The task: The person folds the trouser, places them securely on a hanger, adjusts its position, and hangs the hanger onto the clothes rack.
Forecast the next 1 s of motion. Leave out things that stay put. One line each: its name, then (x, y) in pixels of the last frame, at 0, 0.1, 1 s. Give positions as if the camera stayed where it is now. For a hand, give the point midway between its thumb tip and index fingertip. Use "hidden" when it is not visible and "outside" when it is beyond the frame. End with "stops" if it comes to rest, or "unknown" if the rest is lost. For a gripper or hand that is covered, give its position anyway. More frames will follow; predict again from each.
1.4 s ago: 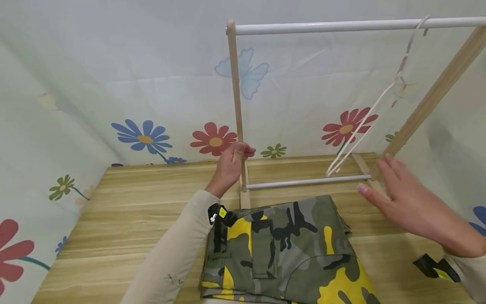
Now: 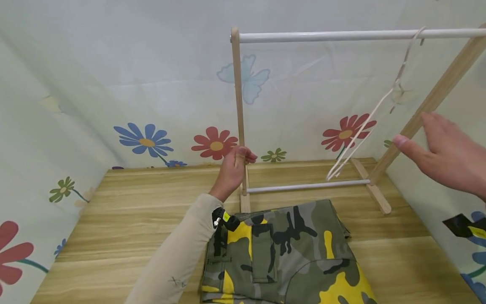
right hand: (406, 124) (407, 121) (401, 90)

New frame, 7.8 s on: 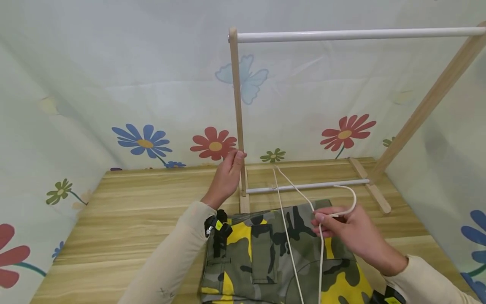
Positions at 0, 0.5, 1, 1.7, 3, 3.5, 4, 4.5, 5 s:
white clothes hanger: (304, 225) (307, 230) (309, 232) (309, 234) (311, 232) (308, 229) (297, 238) (303, 238) (296, 238)
yellow and green camouflage trousers: (282, 255) (282, 255) (283, 254) (285, 255) (312, 259) (314, 262) (313, 258) (320, 262) (322, 259)
left hand: (241, 153) (225, 180) (210, 222) (221, 229) (299, 227) (311, 237) (308, 241) (306, 226) (301, 231)
right hand: (308, 213) (311, 219) (314, 220) (313, 223) (313, 230) (309, 230) (289, 241) (297, 236) (317, 221)

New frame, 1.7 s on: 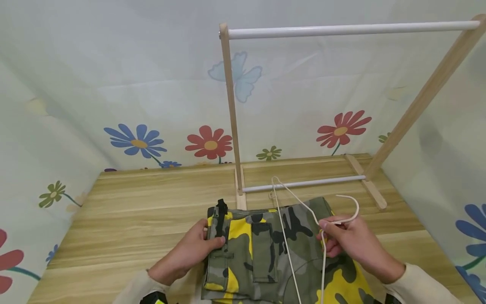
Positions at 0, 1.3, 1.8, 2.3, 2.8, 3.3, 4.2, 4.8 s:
white clothes hanger: (305, 232) (306, 230) (304, 228) (292, 237) (298, 237) (292, 237) (286, 239) (282, 242)
yellow and green camouflage trousers: (281, 254) (307, 258) (309, 260) (309, 256) (315, 261) (318, 256) (318, 258) (318, 250)
left hand: (217, 229) (295, 225) (307, 235) (304, 239) (302, 225) (297, 230) (293, 234) (274, 236)
right hand: (309, 221) (309, 228) (305, 228) (284, 240) (293, 235) (314, 219) (314, 220) (263, 240)

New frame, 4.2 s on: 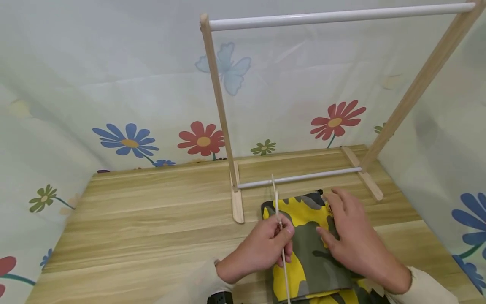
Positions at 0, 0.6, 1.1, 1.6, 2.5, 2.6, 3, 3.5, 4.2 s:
white clothes hanger: (280, 234) (277, 238) (273, 235) (272, 226) (295, 212) (300, 208) (318, 182) (322, 171) (325, 163)
yellow and green camouflage trousers: (313, 252) (312, 245) (310, 244) (314, 246) (312, 248) (312, 245) (306, 226) (301, 217) (299, 213)
left hand: (288, 229) (268, 232) (267, 232) (281, 217) (284, 206) (282, 204) (276, 205) (276, 195) (269, 187)
right hand: (308, 213) (258, 236) (260, 234) (253, 218) (274, 195) (279, 188) (301, 158) (305, 145) (313, 132)

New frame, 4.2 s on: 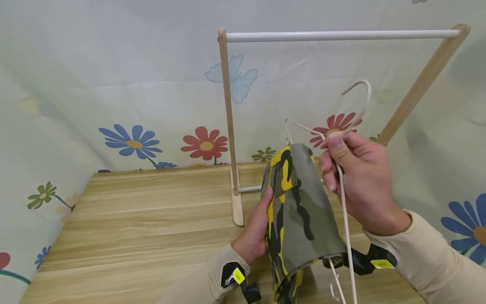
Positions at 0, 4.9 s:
white clothes hanger: (329, 169) (354, 144)
yellow and green camouflage trousers: (301, 215) (316, 196)
right hand: (318, 141) (342, 104)

